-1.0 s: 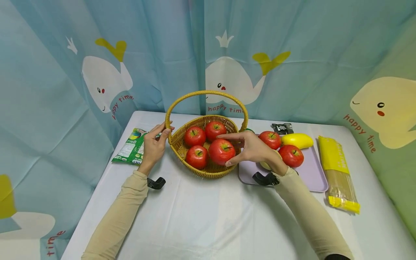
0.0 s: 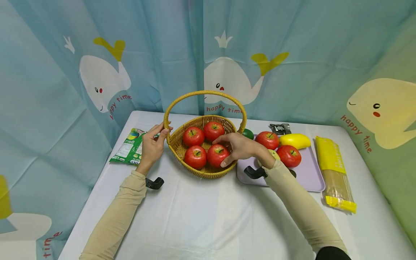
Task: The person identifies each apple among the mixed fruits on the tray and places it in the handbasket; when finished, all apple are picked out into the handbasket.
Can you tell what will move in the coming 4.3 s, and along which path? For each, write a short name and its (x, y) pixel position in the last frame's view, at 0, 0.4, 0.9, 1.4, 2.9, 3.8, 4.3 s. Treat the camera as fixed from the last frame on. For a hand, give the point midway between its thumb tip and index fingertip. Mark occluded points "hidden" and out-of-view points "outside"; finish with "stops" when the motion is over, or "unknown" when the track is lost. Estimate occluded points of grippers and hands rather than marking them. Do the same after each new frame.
right hand: (225, 155) (225, 155) (223, 155) (224, 156) (302, 155) (297, 153) (304, 150)

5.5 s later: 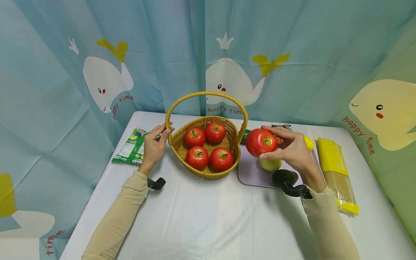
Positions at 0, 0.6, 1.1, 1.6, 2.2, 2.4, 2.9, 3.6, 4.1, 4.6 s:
red apple: (261, 143) (236, 144) (217, 143) (202, 138) (189, 137) (187, 138) (182, 141) (183, 144) stops
right hand: (270, 141) (246, 143) (225, 141) (210, 136) (196, 136) (193, 137) (187, 140) (188, 144) (189, 144) (211, 141)

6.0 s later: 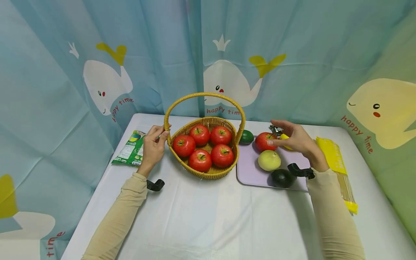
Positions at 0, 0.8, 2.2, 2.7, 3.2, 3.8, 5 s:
red apple: (266, 142) (266, 142) (272, 134) (270, 132) (260, 135) (247, 143) (214, 144)
right hand: (279, 132) (274, 138) (281, 131) (280, 129) (270, 133) (258, 140) (222, 141)

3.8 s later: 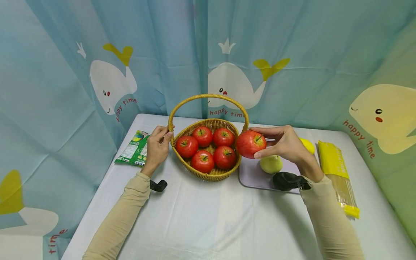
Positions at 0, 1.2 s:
red apple: (251, 144) (217, 145)
right hand: (261, 142) (225, 143)

